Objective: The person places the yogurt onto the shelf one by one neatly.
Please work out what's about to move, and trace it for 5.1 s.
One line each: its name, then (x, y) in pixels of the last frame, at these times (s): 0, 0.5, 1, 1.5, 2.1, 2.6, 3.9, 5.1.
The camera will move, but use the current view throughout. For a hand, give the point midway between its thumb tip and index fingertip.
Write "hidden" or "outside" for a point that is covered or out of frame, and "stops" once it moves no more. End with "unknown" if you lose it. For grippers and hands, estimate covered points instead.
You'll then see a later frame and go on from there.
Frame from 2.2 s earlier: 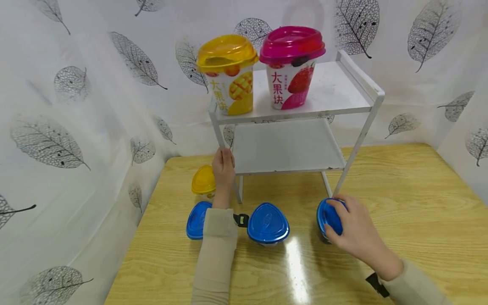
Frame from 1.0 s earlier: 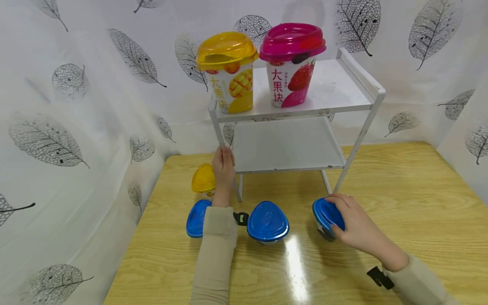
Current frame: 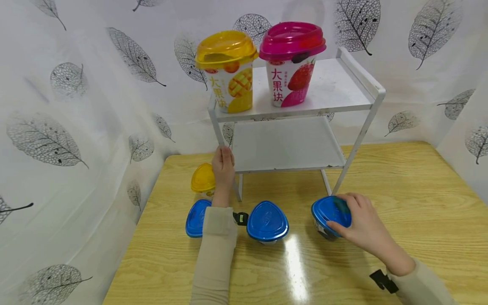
blue-lidded yogurt cup: (331, 216) (331, 215) (331, 214) (331, 214) (332, 215) (331, 214) (331, 213) (353, 189)
right hand: (333, 211) (332, 211) (332, 210) (340, 212) (340, 221) (335, 220) (332, 219) (349, 196)

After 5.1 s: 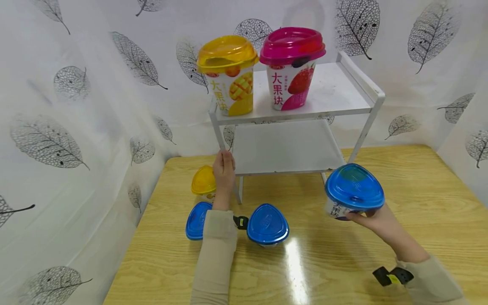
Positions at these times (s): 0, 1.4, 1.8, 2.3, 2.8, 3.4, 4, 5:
blue-lidded yogurt cup: (353, 192) (406, 135) (424, 91) (402, 64) (374, 64) (365, 66) stops
right hand: (349, 199) (394, 142) (408, 102) (388, 75) (375, 68) (366, 67) (375, 103) (371, 121)

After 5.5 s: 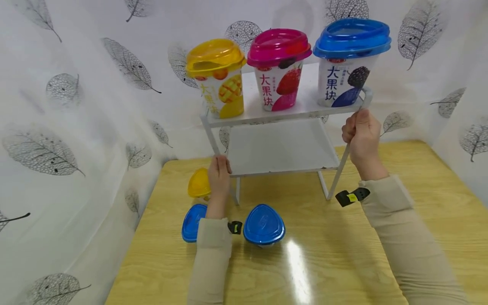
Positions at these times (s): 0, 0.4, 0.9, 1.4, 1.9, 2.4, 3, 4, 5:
left hand: (224, 160) (229, 170) (266, 211) (269, 216) (268, 215) (264, 207) (263, 212) (264, 211) (267, 206)

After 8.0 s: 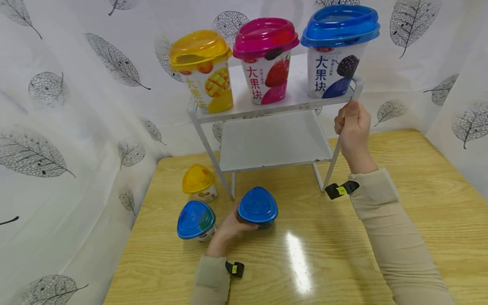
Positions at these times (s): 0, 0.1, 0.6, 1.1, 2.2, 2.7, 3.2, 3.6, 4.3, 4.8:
blue-lidded yogurt cup: (258, 208) (258, 207) (259, 207) (259, 204) (266, 187) (271, 166) (260, 147) (257, 143) (260, 142) (261, 141)
left hand: (253, 211) (253, 211) (257, 211) (257, 208) (266, 191) (271, 171) (261, 152) (253, 147) stops

